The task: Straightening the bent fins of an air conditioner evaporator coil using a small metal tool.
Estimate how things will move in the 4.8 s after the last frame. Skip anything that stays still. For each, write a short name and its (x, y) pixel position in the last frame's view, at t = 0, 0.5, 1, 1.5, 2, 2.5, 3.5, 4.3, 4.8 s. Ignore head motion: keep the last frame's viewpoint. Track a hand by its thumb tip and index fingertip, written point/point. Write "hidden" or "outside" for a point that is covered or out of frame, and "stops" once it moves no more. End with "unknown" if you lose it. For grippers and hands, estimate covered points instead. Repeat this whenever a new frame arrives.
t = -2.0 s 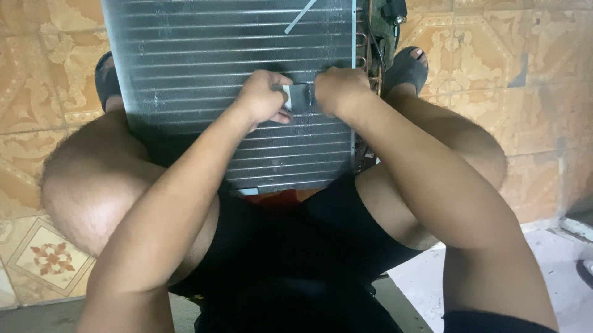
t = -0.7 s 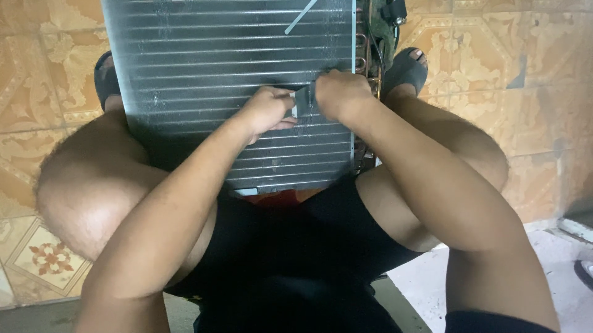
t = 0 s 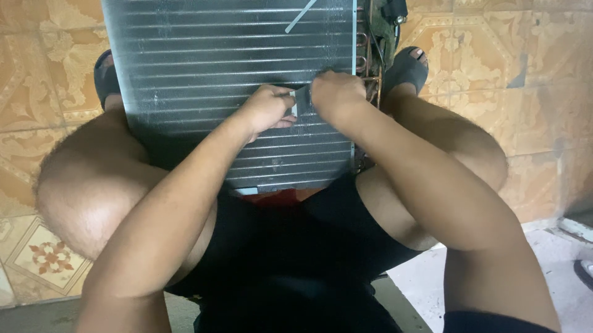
small thin metal pick: hidden hidden hidden hidden (311, 89) (316, 77) (313, 80) (311, 95) (312, 93)
right hand: (328, 99)/(331, 104) (331, 98)/(332, 103) (331, 97)/(332, 105) (327, 95)/(326, 102) (319, 93)/(328, 98) (316, 84)/(329, 88) (331, 92)/(328, 93) (322, 108)/(326, 112) (331, 106)/(333, 112)

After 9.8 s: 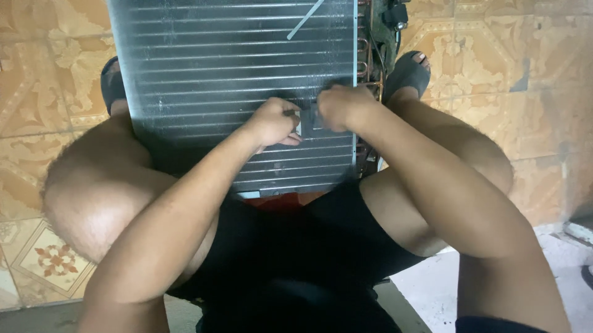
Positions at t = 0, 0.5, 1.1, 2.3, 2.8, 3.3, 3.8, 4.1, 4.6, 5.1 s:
metal fin comb: (302, 122) (301, 116) (301, 116) (300, 115) (301, 115) (299, 108) (299, 110) (301, 110) (301, 110) (299, 103)
left hand: (300, 121)/(302, 112) (299, 115)/(300, 106) (300, 117)/(301, 106) (297, 113)/(300, 105) (297, 113)/(300, 104) (297, 106)/(300, 100) (297, 109)/(301, 100) (297, 108)/(300, 100) (297, 109)/(301, 100) (298, 101)/(301, 94)
right hand: (331, 114)/(332, 120) (336, 113)/(336, 118) (334, 109)/(336, 114) (325, 113)/(325, 114) (334, 102)/(336, 106) (335, 101)/(337, 109) (334, 105)/(336, 112) (334, 105)/(336, 110) (340, 94)/(341, 103) (333, 92)/(333, 102)

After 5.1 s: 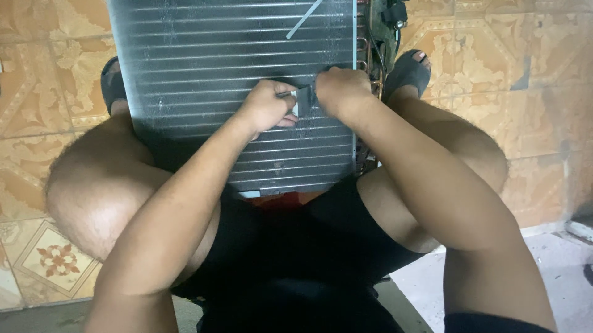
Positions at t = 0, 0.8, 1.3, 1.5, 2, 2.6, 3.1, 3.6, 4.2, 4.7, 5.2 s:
right hand: (333, 91)/(333, 100) (330, 90)/(330, 97) (331, 89)/(328, 94) (327, 88)/(327, 95) (328, 93)/(327, 91) (324, 91)/(327, 96) (314, 86)/(332, 96) (322, 83)/(332, 93) (326, 95)/(332, 106) (329, 105)/(328, 113) (327, 102)/(329, 110)

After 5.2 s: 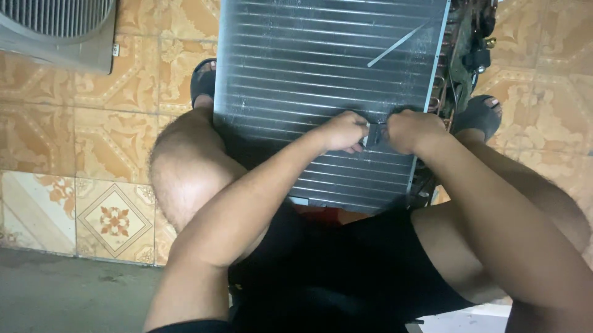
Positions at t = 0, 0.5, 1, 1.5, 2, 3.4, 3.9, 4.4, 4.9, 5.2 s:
metal fin comb: (369, 134) (370, 135) (372, 137) (371, 138) (371, 139) (372, 145) (372, 147) (372, 146) (371, 145) (371, 133)
left hand: (371, 131)/(368, 125) (375, 135)/(368, 131) (370, 139)/(374, 138) (370, 137)/(371, 133) (370, 138)/(372, 133) (371, 147)/(374, 149) (369, 145)/(373, 148) (369, 143)/(374, 144) (372, 143)/(373, 140) (371, 131)/(370, 126)
right hand: (400, 134)/(400, 141) (402, 138)/(400, 143) (402, 139)/(398, 144) (402, 142)/(401, 148) (397, 149)/(395, 153) (398, 150)/(397, 153) (396, 151)/(396, 155) (392, 141)/(394, 148) (405, 139)/(405, 144) (400, 140)/(400, 143)

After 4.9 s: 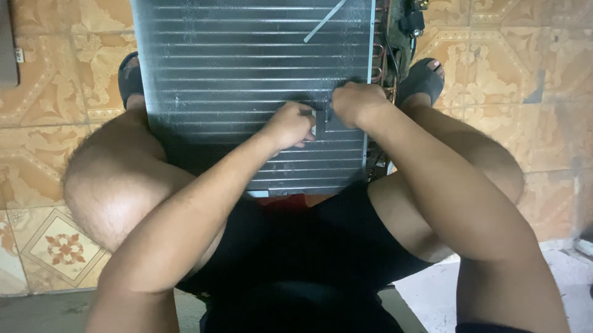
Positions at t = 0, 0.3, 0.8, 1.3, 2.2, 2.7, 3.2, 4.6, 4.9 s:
metal fin comb: (317, 122) (315, 110) (314, 111) (315, 111) (316, 110) (315, 99) stops
small thin metal pick: (331, 104) (330, 99) (329, 101) (330, 100) (330, 98) (332, 89) hidden hidden hidden
left hand: (316, 120)/(318, 116) (313, 108)/(312, 102) (315, 107)/(311, 101) (314, 107)/(313, 103) (315, 107)/(315, 103) (313, 97)/(311, 91) (311, 97)/(313, 90) (314, 97)/(316, 93) (315, 97)/(317, 93)
right hand: (351, 110)/(352, 116) (346, 113)/(347, 115) (348, 111)/(350, 117) (345, 108)/(347, 116) (348, 100)/(350, 109) (345, 96)/(345, 102) (347, 95)/(348, 102) (347, 92)/(347, 98) (349, 87)/(348, 93)

